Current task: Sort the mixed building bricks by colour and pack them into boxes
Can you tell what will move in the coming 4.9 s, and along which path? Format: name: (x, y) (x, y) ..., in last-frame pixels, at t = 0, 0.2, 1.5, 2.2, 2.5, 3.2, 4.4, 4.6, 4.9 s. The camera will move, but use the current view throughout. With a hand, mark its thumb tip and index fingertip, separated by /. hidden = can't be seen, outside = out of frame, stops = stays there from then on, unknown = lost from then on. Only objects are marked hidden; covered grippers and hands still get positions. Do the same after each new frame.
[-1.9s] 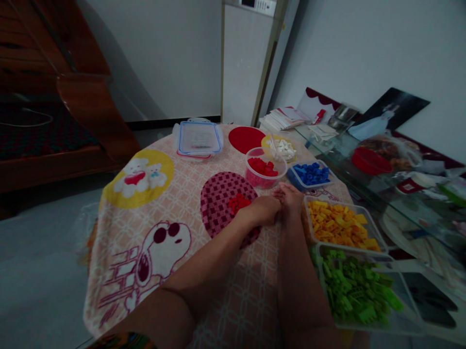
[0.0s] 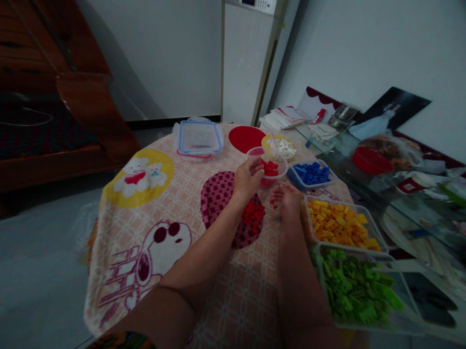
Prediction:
left hand: (262, 171)/(264, 160) (265, 187)/(266, 190) (270, 188)/(277, 188) (266, 176)/(271, 164) (267, 182)/(270, 183) (264, 211)/(267, 214) (270, 190)/(276, 190) (268, 177)/(273, 174) (265, 174)/(269, 166)

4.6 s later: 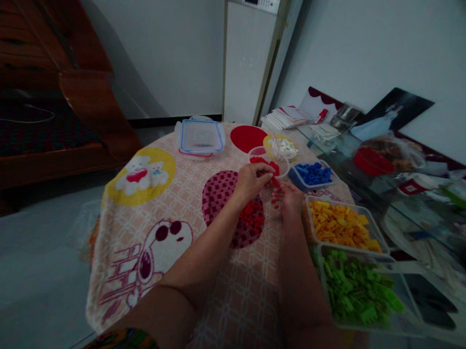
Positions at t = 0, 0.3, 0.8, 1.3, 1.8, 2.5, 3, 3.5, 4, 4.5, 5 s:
left hand: (270, 177)/(275, 174) (267, 174)/(271, 166) (259, 192)/(260, 189) (257, 205)/(261, 205) (265, 205)/(265, 206) (270, 182)/(269, 183) (266, 176)/(271, 172) (261, 178)/(263, 182) (258, 205)/(261, 204) (258, 195)/(264, 199) (271, 186)/(271, 187)

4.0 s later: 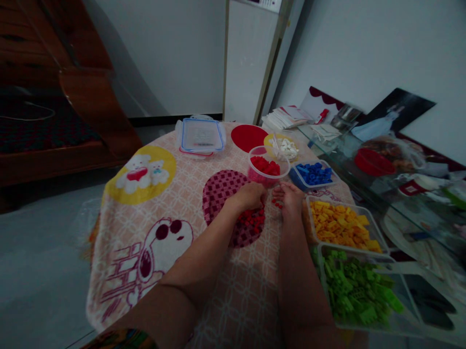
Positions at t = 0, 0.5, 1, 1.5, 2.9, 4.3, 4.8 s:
left hand: (258, 205)/(262, 204) (258, 195)/(264, 199) (272, 186)/(271, 187) (264, 173)/(269, 167) (256, 203)/(262, 204) (271, 192)/(273, 194) (264, 209)/(266, 214)

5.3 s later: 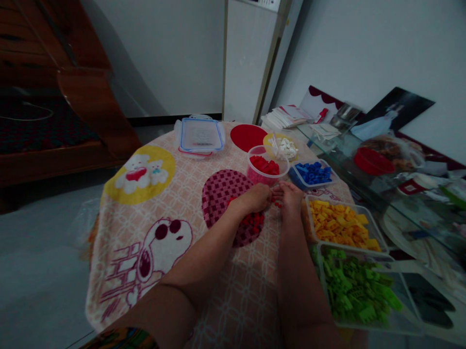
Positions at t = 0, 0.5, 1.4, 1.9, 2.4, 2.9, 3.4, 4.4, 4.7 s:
left hand: (266, 202)/(267, 210) (271, 194)/(273, 198) (267, 175)/(274, 159) (270, 197)/(273, 197) (264, 213)/(266, 218) (265, 204)/(272, 210) (273, 183)/(278, 186) (270, 176)/(273, 178) (259, 209)/(262, 204)

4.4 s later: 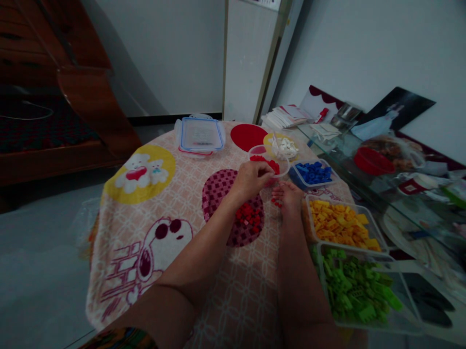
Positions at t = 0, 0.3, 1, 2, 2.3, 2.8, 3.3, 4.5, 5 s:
pile of red building bricks: (248, 213) (248, 213) (248, 213) (248, 213) (248, 213) (248, 213) (249, 218) (254, 223) (254, 223)
left hand: (270, 176)/(273, 177) (259, 209)/(262, 204) (256, 209)/(262, 216) (267, 173)/(272, 169) (267, 175)/(273, 170) (246, 204)/(246, 198) (248, 205)/(255, 204) (263, 219)/(269, 223) (269, 209)/(274, 216)

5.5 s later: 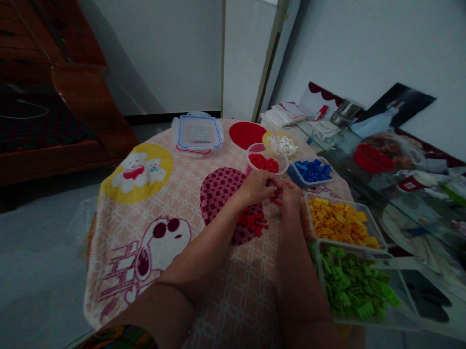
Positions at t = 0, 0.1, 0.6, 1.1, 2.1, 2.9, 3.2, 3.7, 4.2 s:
pile of red building bricks: (253, 221) (253, 221) (253, 221) (253, 221) (246, 217) (256, 218) (256, 215) (256, 212) (253, 204)
left hand: (272, 189)/(279, 190) (272, 184)/(280, 182) (264, 169)/(271, 160) (257, 167)/(265, 154) (238, 158)/(245, 154) (235, 156)/(242, 153) (237, 156)/(245, 154) stops
right hand: (277, 181)/(278, 182) (277, 181)/(278, 182) (277, 181)/(278, 181) (280, 182)/(277, 182) (238, 202)/(236, 197) (256, 197)/(251, 200) (266, 198)/(263, 204) (254, 238)/(249, 246) (253, 225)/(244, 225)

